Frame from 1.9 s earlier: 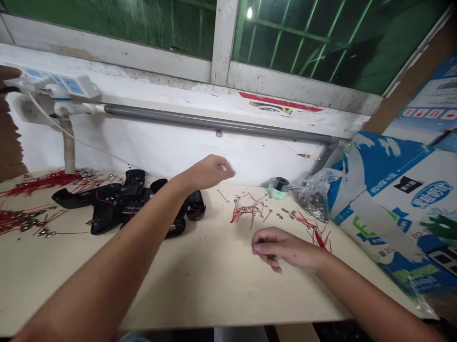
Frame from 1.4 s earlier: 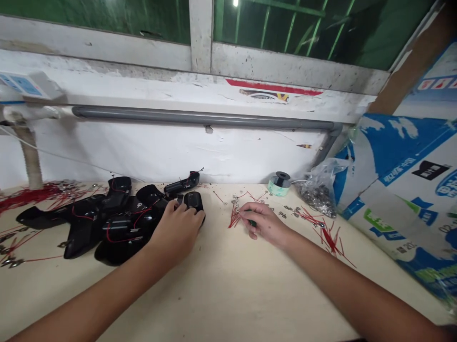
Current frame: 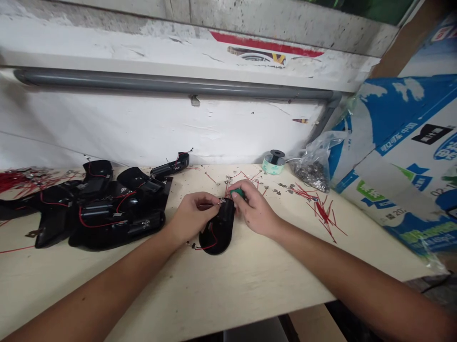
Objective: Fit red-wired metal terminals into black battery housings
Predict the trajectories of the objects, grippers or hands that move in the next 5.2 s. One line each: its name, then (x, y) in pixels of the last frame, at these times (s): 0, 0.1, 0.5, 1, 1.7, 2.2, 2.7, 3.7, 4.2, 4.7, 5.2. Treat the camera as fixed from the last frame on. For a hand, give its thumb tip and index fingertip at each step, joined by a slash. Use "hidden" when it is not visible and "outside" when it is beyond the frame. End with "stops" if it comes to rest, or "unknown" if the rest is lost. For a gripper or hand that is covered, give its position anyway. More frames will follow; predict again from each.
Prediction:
black battery housing with red wire: (218, 227) (219, 228) (219, 229) (219, 232) (218, 235) (216, 243) (217, 241) (218, 239) (220, 225) (223, 220) (228, 219)
small flat green tool: (239, 193) (236, 194) (234, 194) (232, 197) (231, 209) (233, 213) (234, 211) (233, 210) (252, 198) (243, 220) (247, 214)
left hand: (223, 206)/(221, 206) (225, 205)/(221, 205) (226, 205)/(225, 208) (227, 206)/(225, 212) (227, 209)/(224, 217) (227, 215)/(225, 221) (228, 217)/(226, 221) (228, 213)/(224, 219) (222, 202)/(219, 204) (218, 199)/(217, 198) (214, 201)/(221, 200)
right hand: (232, 193)/(229, 193) (230, 194)/(226, 193) (229, 194)/(229, 195) (226, 197)/(227, 199) (225, 204)/(228, 210) (223, 211)/(235, 217) (223, 209)/(229, 214) (224, 205)/(229, 212) (245, 201)/(244, 207) (226, 202)/(235, 206) (231, 198)/(237, 204)

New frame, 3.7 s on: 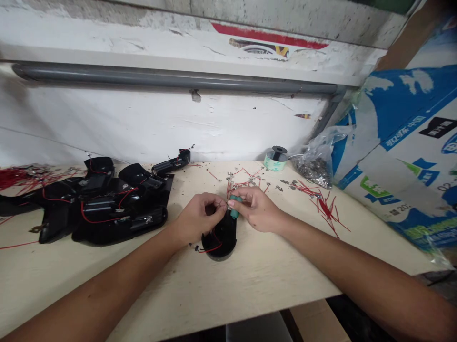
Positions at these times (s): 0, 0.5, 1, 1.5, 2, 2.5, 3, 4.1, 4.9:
black battery housing with red wire: (221, 235) (222, 221) (224, 216) (230, 215) (229, 205) (229, 210) (235, 215) (233, 215) (223, 199)
small flat green tool: (235, 205) (254, 194) (245, 215) (249, 209) hidden hidden hidden hidden (253, 184)
left hand: (230, 208)/(226, 215) (224, 198)/(221, 200) (220, 195)/(218, 194) (216, 197)/(223, 196) (219, 198)/(226, 200) (220, 201)/(227, 202) (225, 204)/(230, 206) (226, 209)/(230, 208) (219, 191)/(222, 186)
right hand: (226, 201)/(232, 208) (247, 197)/(247, 203) (228, 198)/(237, 202) (233, 194)/(240, 199) (236, 187)/(243, 193) (236, 190)/(245, 198) (238, 190)/(242, 200) (237, 190)/(240, 200) (245, 185)/(249, 171)

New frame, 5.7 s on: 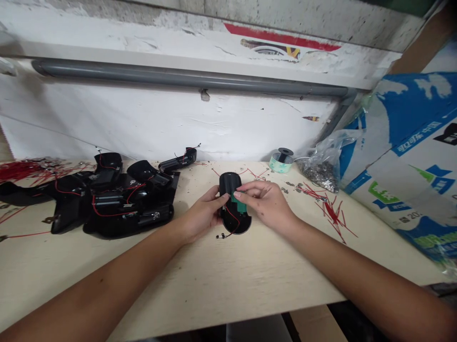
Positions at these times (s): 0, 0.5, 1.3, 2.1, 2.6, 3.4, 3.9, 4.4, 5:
black battery housing with red wire: (233, 203) (233, 205) (226, 200) (228, 202) (219, 197) (233, 212) (237, 217) (235, 217) (240, 220)
small flat green tool: (240, 202) (238, 206) (248, 192) (266, 177) hidden hidden (258, 184) (250, 191) (243, 194)
left hand: (232, 194)/(234, 187) (233, 196)/(234, 192) (226, 192)/(232, 185) (230, 196)/(231, 188) (221, 185)/(218, 176) (224, 183)/(231, 182) (228, 189)/(229, 195) (232, 194)/(233, 196) (233, 199)/(233, 206)
right hand: (235, 193)/(237, 191) (231, 197)/(238, 198) (247, 182)/(251, 183) (267, 166)/(269, 171) (250, 191)/(246, 190) (245, 192)/(233, 191) (243, 183)/(242, 172) (237, 189)/(235, 184) (235, 188)/(236, 190)

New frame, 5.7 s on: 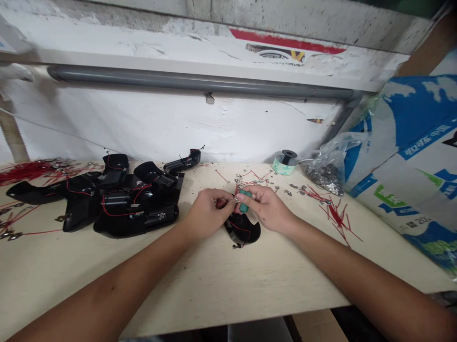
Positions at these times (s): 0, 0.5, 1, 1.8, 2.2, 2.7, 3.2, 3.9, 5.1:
black battery housing with red wire: (242, 226) (242, 226) (239, 219) (237, 219) (240, 214) (242, 218) (243, 213) (233, 205) (233, 208)
left hand: (235, 201)/(240, 212) (235, 208)/(241, 214) (239, 197)/(237, 192) (238, 201)/(235, 205) (238, 203)/(238, 208) (240, 208)/(242, 213) (243, 204)/(241, 200) (237, 193)/(234, 187) (238, 197)/(236, 191)
right hand: (237, 195)/(237, 205) (235, 196)/(239, 206) (242, 187)/(243, 197) (245, 205)/(257, 217) (244, 196)/(253, 206) (246, 199)/(254, 207) (247, 195)/(252, 204) (245, 188)/(246, 186) (238, 198)/(244, 199)

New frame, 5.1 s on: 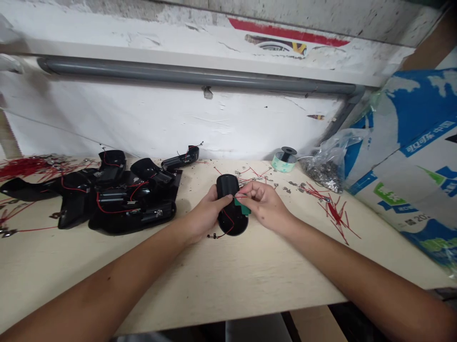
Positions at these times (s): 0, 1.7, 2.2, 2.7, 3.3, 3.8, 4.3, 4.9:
black battery housing with red wire: (133, 219) (133, 219) (140, 217) (193, 222) (217, 216) (216, 226) (220, 223) (217, 226)
small flat green tool: (243, 204) hidden hidden hidden hidden (245, 192) (240, 186) (235, 196)
left hand: (236, 194)/(234, 188) (192, 194)/(195, 184) (167, 222)/(162, 208) (227, 206)/(200, 199) (233, 202)/(227, 182) (234, 203)/(230, 203) (232, 200)/(230, 202) (230, 205)/(231, 205)

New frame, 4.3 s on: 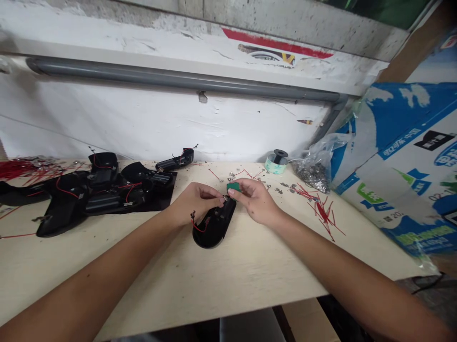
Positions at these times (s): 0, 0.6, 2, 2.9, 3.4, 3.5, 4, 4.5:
black battery housing with red wire: (214, 223) (212, 227) (220, 215) (228, 214) (229, 215) (229, 215) (229, 208) (232, 203)
small flat green tool: (233, 188) (230, 197) hidden (247, 191) (248, 191) (248, 191) (252, 190) (253, 187)
left hand: (227, 201)/(225, 203) (225, 206)/(225, 207) (222, 193)/(218, 182) (218, 196)/(236, 191) (219, 195)/(232, 193) (219, 195)/(232, 194) (224, 197)/(230, 199) (225, 197)/(231, 200)
right hand: (228, 191)/(229, 190) (224, 197)/(232, 206) (241, 182)/(250, 197) (232, 187)/(239, 196) (233, 186)/(240, 197) (232, 186)/(240, 197) (236, 182)/(244, 194) (239, 180)/(247, 192)

